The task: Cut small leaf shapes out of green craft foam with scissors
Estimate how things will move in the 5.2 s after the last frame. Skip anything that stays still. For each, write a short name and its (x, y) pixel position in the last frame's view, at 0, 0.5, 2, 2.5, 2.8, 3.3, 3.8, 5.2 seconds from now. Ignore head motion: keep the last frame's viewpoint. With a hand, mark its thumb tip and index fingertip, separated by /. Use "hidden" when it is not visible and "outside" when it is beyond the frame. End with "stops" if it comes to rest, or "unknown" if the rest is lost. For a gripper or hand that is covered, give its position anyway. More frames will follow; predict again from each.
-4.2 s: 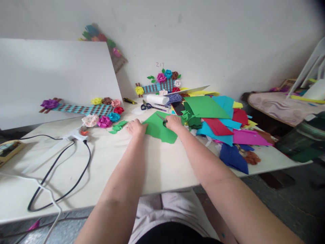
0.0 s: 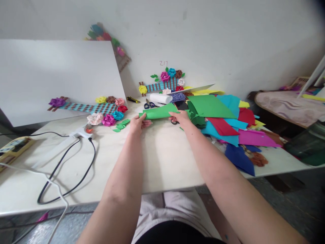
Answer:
green craft foam sheet: (159, 112) (159, 111) (158, 112) (157, 110) (155, 108) (157, 107) (160, 104) (157, 105)
left hand: (147, 114)/(146, 117) (146, 116)/(144, 117) (151, 114)/(152, 116) (149, 115)/(147, 115) (150, 115)/(148, 115) (153, 114)/(152, 115) (155, 114)/(153, 115) (144, 116)/(146, 115)
right hand: (169, 113)/(174, 109) (168, 114)/(171, 111) (167, 113)/(174, 105) (166, 113)/(173, 107) (162, 111)/(161, 115) (160, 113)/(161, 118) (161, 113)/(163, 117) (158, 113)/(158, 121)

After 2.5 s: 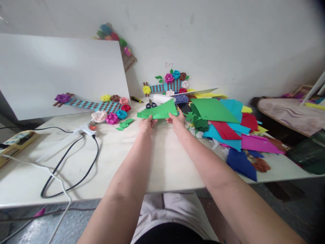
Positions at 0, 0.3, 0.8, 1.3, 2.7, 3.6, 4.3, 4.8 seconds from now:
green craft foam sheet: (160, 110) (158, 108) (161, 107) (164, 105) (161, 106) (158, 106) (155, 104) (156, 111)
left hand: (152, 115)/(150, 115) (153, 115)/(152, 116) (156, 114)/(155, 116) (158, 115)/(156, 115) (148, 116)/(149, 115) (150, 112)/(152, 114) (147, 115)/(148, 115) (157, 114)/(158, 116)
right hand: (169, 114)/(176, 108) (165, 112)/(165, 115) (163, 114)/(164, 119) (164, 114)/(166, 118) (162, 114)/(162, 121) (163, 113)/(161, 121) (165, 114)/(164, 119) (166, 112)/(166, 119)

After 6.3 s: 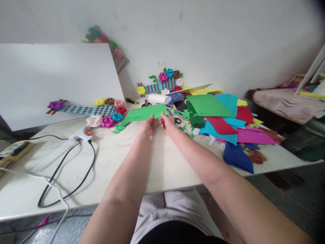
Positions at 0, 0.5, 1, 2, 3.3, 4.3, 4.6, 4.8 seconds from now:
green craft foam sheet: (147, 113) (147, 113) (146, 114) (152, 107) (152, 103) stops
left hand: (153, 116)/(155, 115) (153, 116)/(155, 116) (153, 115)/(155, 116) (152, 114)/(156, 117) (133, 118)/(137, 115) (154, 116)/(155, 118) (147, 115)/(147, 117) (139, 116)/(140, 116)

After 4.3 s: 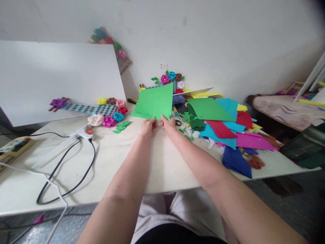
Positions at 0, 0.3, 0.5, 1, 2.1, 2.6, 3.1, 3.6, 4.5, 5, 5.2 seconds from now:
green craft foam sheet: (154, 102) (154, 103) (154, 103) (155, 103) (151, 102) (152, 101) (146, 102) (144, 102) (144, 103) (141, 102) (140, 102)
left hand: (155, 117)/(156, 119) (148, 116)/(148, 118) (140, 116)/(141, 117) (149, 115)/(151, 116) (149, 116)/(148, 118) (154, 116)/(155, 118) (152, 116)/(152, 117) (151, 116)/(151, 116) (151, 115)/(150, 117) (149, 114)/(148, 115) (148, 115)/(148, 115)
right hand: (161, 115)/(162, 120) (161, 115)/(161, 121) (161, 115)/(162, 120) (163, 115)/(163, 120) (161, 114)/(160, 121) (167, 113)/(167, 118) (164, 113)/(162, 121) (174, 121)/(177, 119) (173, 123)/(172, 122) (175, 124)/(176, 120) (175, 125)/(176, 123)

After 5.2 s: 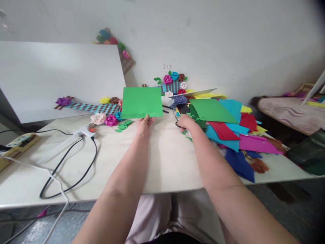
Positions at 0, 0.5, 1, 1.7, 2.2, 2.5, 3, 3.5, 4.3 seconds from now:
black-handled scissors: (178, 121) (177, 123) (172, 120) (165, 121) stops
right hand: (177, 125)/(177, 123) (170, 123)/(177, 125) (168, 121)/(171, 125) (163, 120)/(164, 124) (163, 119)/(164, 124) (164, 119)/(164, 123) (163, 119)/(164, 123) (163, 120)/(164, 123) (163, 122)/(164, 124)

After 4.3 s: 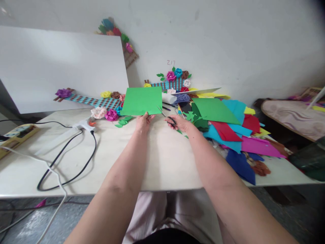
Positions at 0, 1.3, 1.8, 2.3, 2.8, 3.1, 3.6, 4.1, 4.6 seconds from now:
green craft foam sheet: (143, 101) (146, 101) (148, 101) (150, 100) (152, 100) (154, 101) stops

